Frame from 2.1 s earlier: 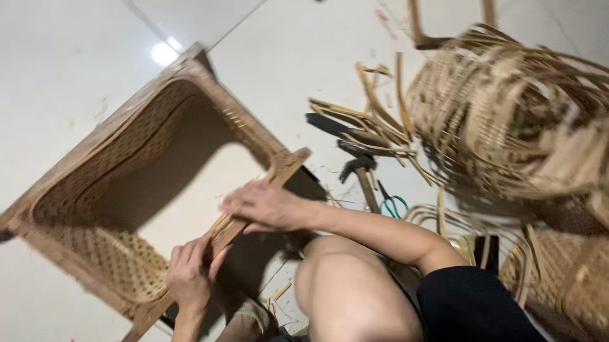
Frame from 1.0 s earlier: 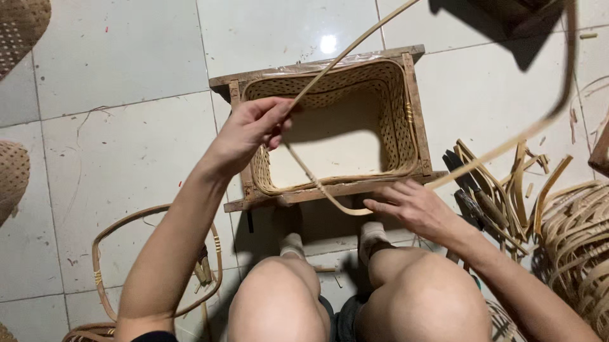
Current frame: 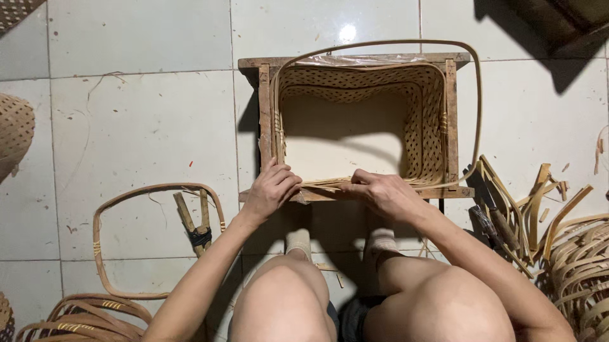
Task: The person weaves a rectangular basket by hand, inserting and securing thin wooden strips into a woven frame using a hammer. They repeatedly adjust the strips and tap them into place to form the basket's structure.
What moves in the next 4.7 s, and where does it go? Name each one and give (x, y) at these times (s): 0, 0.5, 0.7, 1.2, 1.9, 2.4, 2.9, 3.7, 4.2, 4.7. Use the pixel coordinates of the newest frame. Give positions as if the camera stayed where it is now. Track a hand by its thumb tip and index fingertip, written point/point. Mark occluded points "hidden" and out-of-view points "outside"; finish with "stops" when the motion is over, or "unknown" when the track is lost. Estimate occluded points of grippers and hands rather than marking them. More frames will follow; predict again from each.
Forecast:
thin bamboo rim hoop: (376, 114) (359, 112) (357, 111) (356, 111) (348, 113) (352, 116) stops
left hand: (299, 188)/(298, 180) (296, 210)/(288, 180) (293, 210)/(287, 179) (296, 207)/(285, 186) (298, 207)/(283, 184) (297, 207)/(284, 182) (297, 209)/(284, 183) stops
right hand: (358, 193)/(339, 185) (343, 188)/(334, 181) (345, 187)/(334, 180) (446, 101)/(460, 95) (448, 107)/(445, 101) (415, 198)/(419, 174) (361, 186)/(360, 183) (350, 192)/(350, 185) (351, 193)/(351, 183) (387, 203)/(373, 164)

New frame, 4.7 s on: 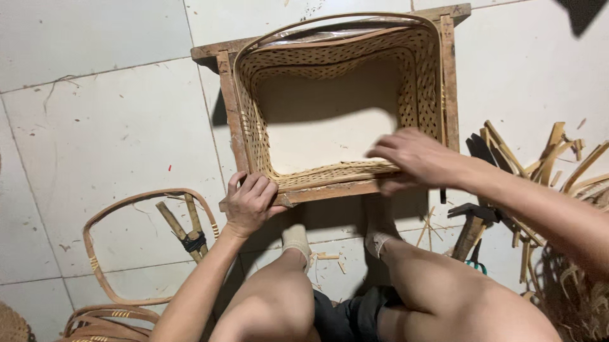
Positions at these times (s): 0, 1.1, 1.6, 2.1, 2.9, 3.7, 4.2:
thin bamboo rim hoop: (338, 100) (339, 105) (343, 113) (342, 114) (340, 113) (338, 110) (332, 111)
left hand: (291, 209)/(272, 187) (292, 210)/(273, 187) (295, 208)/(275, 183) (246, 124)/(233, 121) (301, 97)/(301, 56) (332, 68)/(336, 66) (338, 71)/(335, 71)
right hand: (384, 197)/(365, 153) (306, 32)/(304, 21) (327, 65)/(325, 64) (333, 76)/(330, 77) (327, 69)/(325, 65) (436, 98)/(455, 83) (449, 99)/(447, 77)

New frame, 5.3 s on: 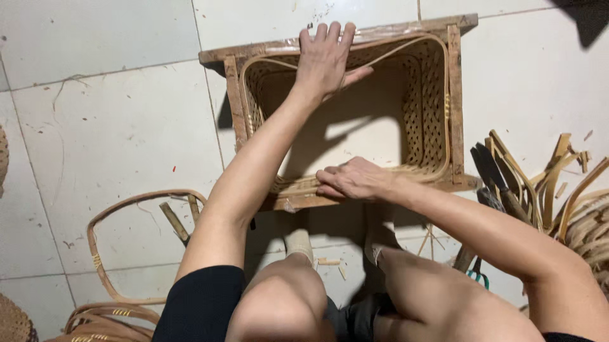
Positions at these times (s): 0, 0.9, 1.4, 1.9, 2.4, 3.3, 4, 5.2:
woven basket in wooden frame: (344, 116) (344, 116) (344, 116) (344, 116) (344, 116) (348, 119) (350, 121) (299, 88)
thin bamboo rim hoop: (344, 116) (340, 116) (341, 115) (350, 117) (350, 116) (347, 116) (351, 117) (295, 83)
left hand: (372, 72)/(345, 25) (367, 68)/(341, 33) (369, 65)/(344, 33) (265, 187)/(258, 173) (266, 190)/(274, 181) (259, 139)/(225, 108) (272, 151)/(232, 112) (337, 181)/(352, 170)
right hand: (320, 190)/(329, 179) (315, 177)/(326, 170) (316, 182)/(327, 173) (329, 181)/(320, 175) (333, 183)/(324, 176) (345, 155)/(354, 151) (263, 121)/(260, 108) (524, 278)/(535, 267)

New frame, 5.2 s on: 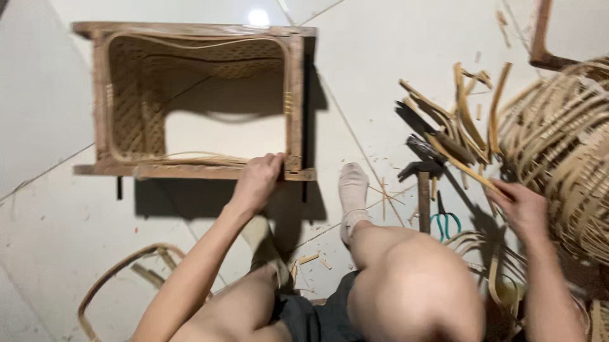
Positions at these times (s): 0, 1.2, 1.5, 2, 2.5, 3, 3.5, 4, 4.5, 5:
woven basket in wooden frame: (198, 103) (234, 102) (249, 108) (247, 107) (247, 107) (247, 107) (249, 108) (234, 116) (255, 145) (263, 142)
thin bamboo rim hoop: (198, 101) (234, 100) (249, 106) (247, 105) (247, 105) (247, 105) (249, 106) (234, 114) (255, 145) (264, 142)
long bent bamboo strip: (462, 166) (383, 72) stops
wooden-handled knife: (436, 136) (438, 133) (461, 139) (393, 157) (378, 156) (393, 140) (424, 154) (437, 177) stops
left hand: (273, 171)/(281, 156) (304, 174)/(311, 154) (339, 173)/(333, 147) (345, 88)/(330, 82) (348, 87)/(331, 78) (346, 95)/(332, 78) (352, 166)/(331, 145) (297, 184)/(304, 175) (293, 225)/(300, 220) outside
right hand: (487, 192)/(493, 178) (427, 131)/(429, 105) (455, 122)/(454, 112) (375, 128)/(374, 130) (361, 121)/(366, 122) (359, 117)/(365, 130) (412, 127)/(405, 134) (411, 137)/(425, 120) (382, 130)/(391, 131) (375, 123)/(375, 120)

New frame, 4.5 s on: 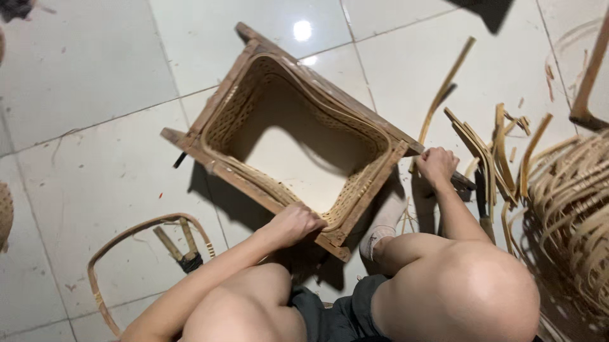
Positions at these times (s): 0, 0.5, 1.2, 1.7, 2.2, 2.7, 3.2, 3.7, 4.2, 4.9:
long bent bamboo strip: (439, 98) (439, 98) (398, 98) (430, 89) (353, 121) (338, 120) (340, 124) (333, 124) (325, 124) (308, 119)
left hand: (312, 225)/(320, 222) outside (241, 100)/(227, 80) (267, 99)/(250, 70) (395, 152)/(392, 134) (362, 145)/(367, 140) (366, 151)/(370, 148) (356, 143)/(356, 141) (352, 146)/(349, 149) (358, 206)/(350, 203)
right hand: (413, 155)/(422, 157) (409, 146)/(408, 144) (414, 151)/(422, 149) (497, 100)/(500, 101) (277, 27)/(277, 29) (260, 43)/(261, 40) (260, 52)/(267, 56) (283, 77)/(272, 65) (273, 83)/(273, 83) (480, 105)/(482, 96)

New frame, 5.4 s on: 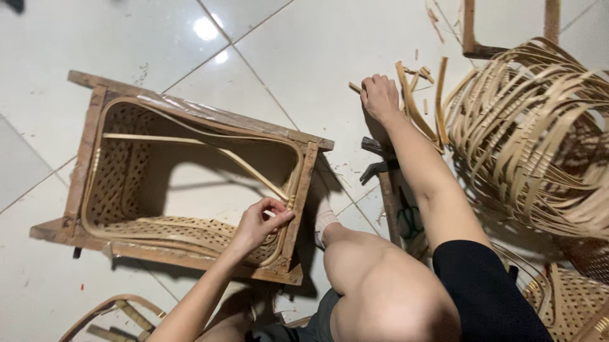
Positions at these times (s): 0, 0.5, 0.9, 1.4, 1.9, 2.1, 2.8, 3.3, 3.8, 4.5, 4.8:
woven basket in wooden frame: (190, 181) (190, 181) (190, 181) (190, 181) (190, 181) (190, 181) (176, 191) (166, 135) (184, 150) (184, 150) (187, 143)
thin bamboo rim hoop: (190, 181) (190, 181) (190, 181) (190, 181) (190, 181) (190, 181) (176, 189) (166, 131) (183, 147) (184, 147) (187, 141)
long bent bamboo strip: (209, 145) (205, 130) stops
long bent bamboo strip: (390, 114) (323, 99) (183, 202) (190, 184) (202, 183) (203, 177) (186, 130) stops
claw hammer: (385, 188) (385, 188) (385, 188) (385, 188) (385, 188) (385, 188) (385, 188) (385, 188) (390, 191) (329, 163) (328, 145)
left hand: (290, 216)/(284, 215) (278, 198)/(270, 167) (264, 202)/(268, 190) (257, 190)/(261, 186) (258, 183)/(260, 180) (258, 176)/(263, 176) (205, 246)/(207, 220) (228, 204)/(202, 178) (250, 211)/(225, 179) (256, 207)/(236, 181) (265, 204)/(241, 178)
right hand: (355, 88)/(359, 79) (253, 51)/(260, 52) (72, 152)/(65, 124) (136, 149)/(127, 141) (166, 148)/(163, 148) (158, 145)/(159, 141) (306, 283)/(292, 270) (344, 121)/(339, 113) (378, 186)/(391, 178) (337, 157)/(318, 135) (339, 149)/(330, 127)

